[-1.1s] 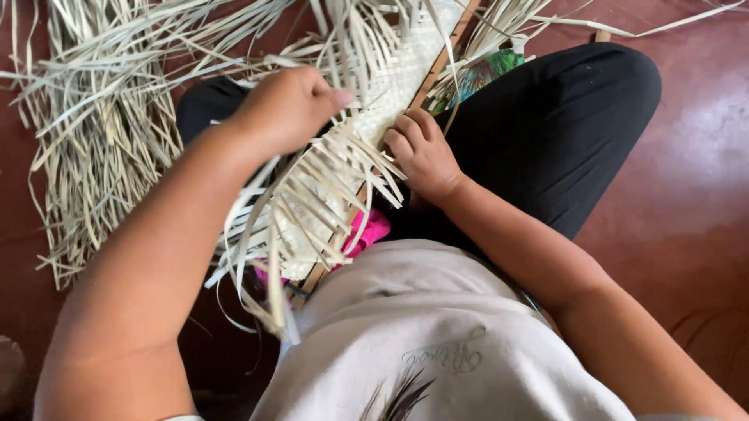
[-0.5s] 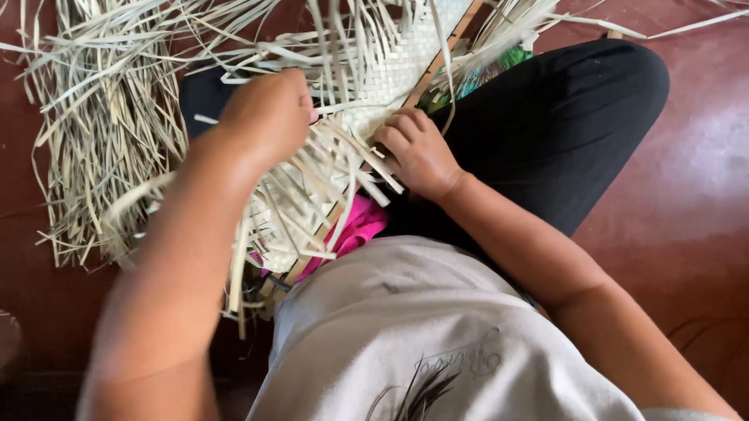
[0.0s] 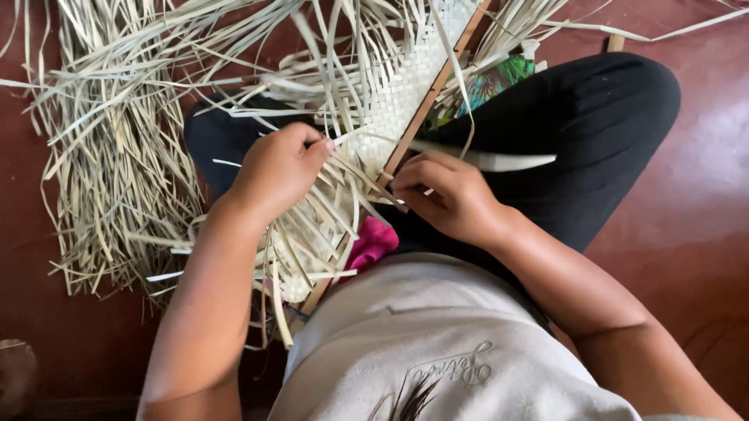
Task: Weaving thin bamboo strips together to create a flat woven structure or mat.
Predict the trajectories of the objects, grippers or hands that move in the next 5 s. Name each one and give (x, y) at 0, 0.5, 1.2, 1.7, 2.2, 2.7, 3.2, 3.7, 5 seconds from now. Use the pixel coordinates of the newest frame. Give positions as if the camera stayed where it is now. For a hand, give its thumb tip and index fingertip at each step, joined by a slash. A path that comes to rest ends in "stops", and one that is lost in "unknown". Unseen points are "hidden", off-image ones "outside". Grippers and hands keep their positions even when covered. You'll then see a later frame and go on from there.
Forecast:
partly woven bamboo mat: (357, 152) (354, 163) (345, 169) (353, 163) (347, 170) (349, 175) (349, 175) (348, 175) (349, 165)
long pale bamboo strip: (427, 147) (456, 136) hidden hidden hidden (368, 139) (428, 156) (430, 156) (514, 179)
right hand: (396, 191)/(393, 185) (350, 146)/(340, 144) (342, 132)/(342, 127) (342, 107)/(349, 110) (352, 110)/(352, 102) (348, 184)/(350, 180) (345, 231)/(342, 223) (358, 195)/(359, 197) (364, 150)/(354, 137)

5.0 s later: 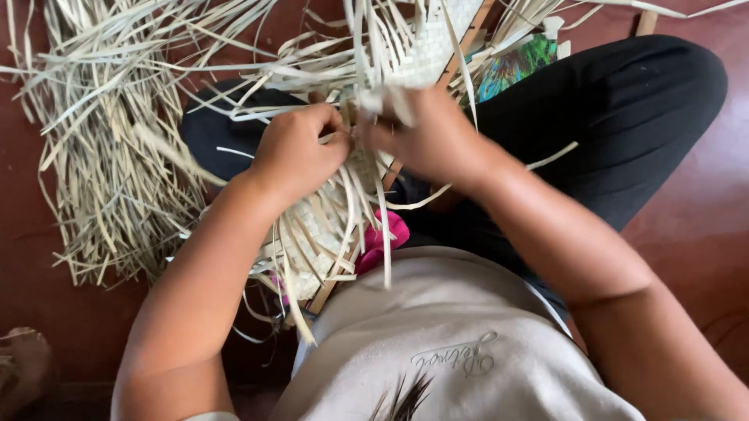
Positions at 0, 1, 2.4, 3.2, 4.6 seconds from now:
long pale bamboo strip: (532, 165) (447, 193) (429, 194) (418, 202) (417, 206)
left hand: (339, 139)/(338, 138) (357, 131)/(339, 142) (358, 125)/(347, 136) (353, 131)/(348, 131) (349, 128)/(334, 119)
right hand: (372, 137)/(362, 123) (371, 119)/(372, 138) (389, 121)/(405, 117) (378, 91)/(376, 76) (432, 95)/(410, 76)

